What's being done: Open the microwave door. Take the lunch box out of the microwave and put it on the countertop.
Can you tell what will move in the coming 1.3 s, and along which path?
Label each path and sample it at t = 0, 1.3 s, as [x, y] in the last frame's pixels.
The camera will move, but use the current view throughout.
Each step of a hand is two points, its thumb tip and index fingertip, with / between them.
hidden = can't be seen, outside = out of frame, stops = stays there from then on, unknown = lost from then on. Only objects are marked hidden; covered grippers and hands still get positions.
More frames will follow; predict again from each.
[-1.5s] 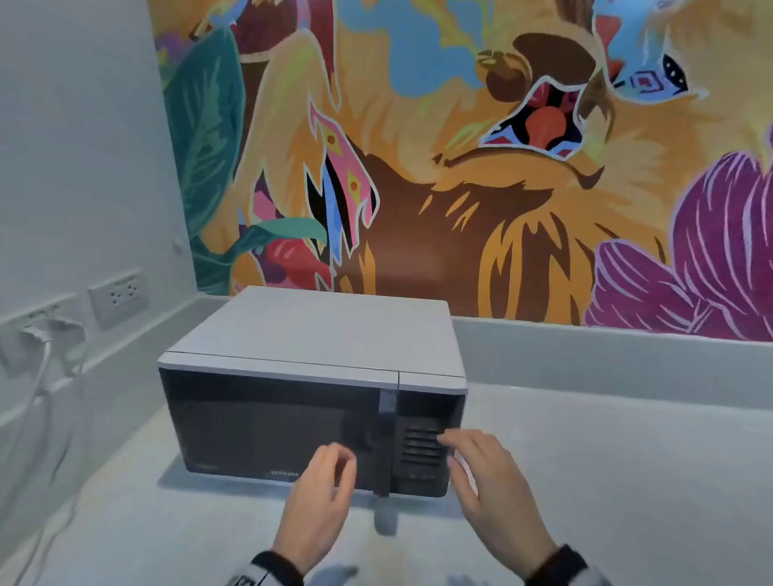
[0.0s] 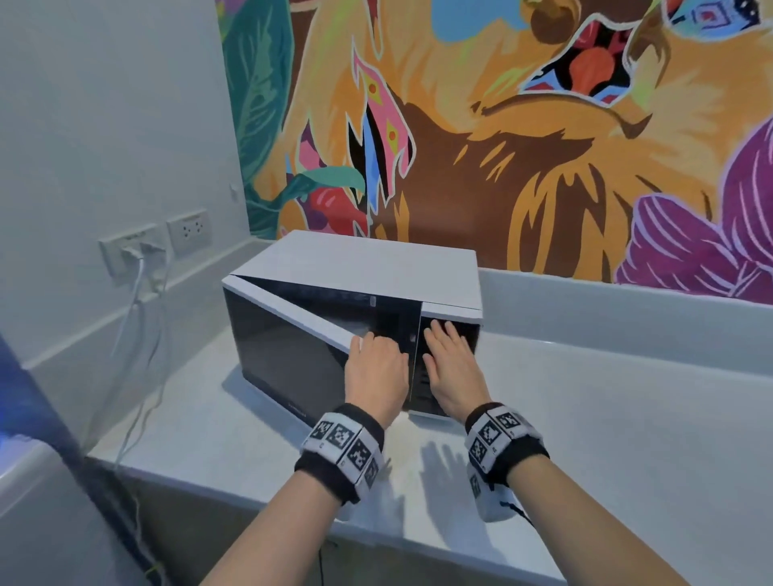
black microwave door with white trim: [302, 360] [159, 384]
left hand: [406, 352]/[388, 355] [309, 325]/[310, 340]
right hand: [428, 352]/[427, 325] [373, 346]/[374, 350]

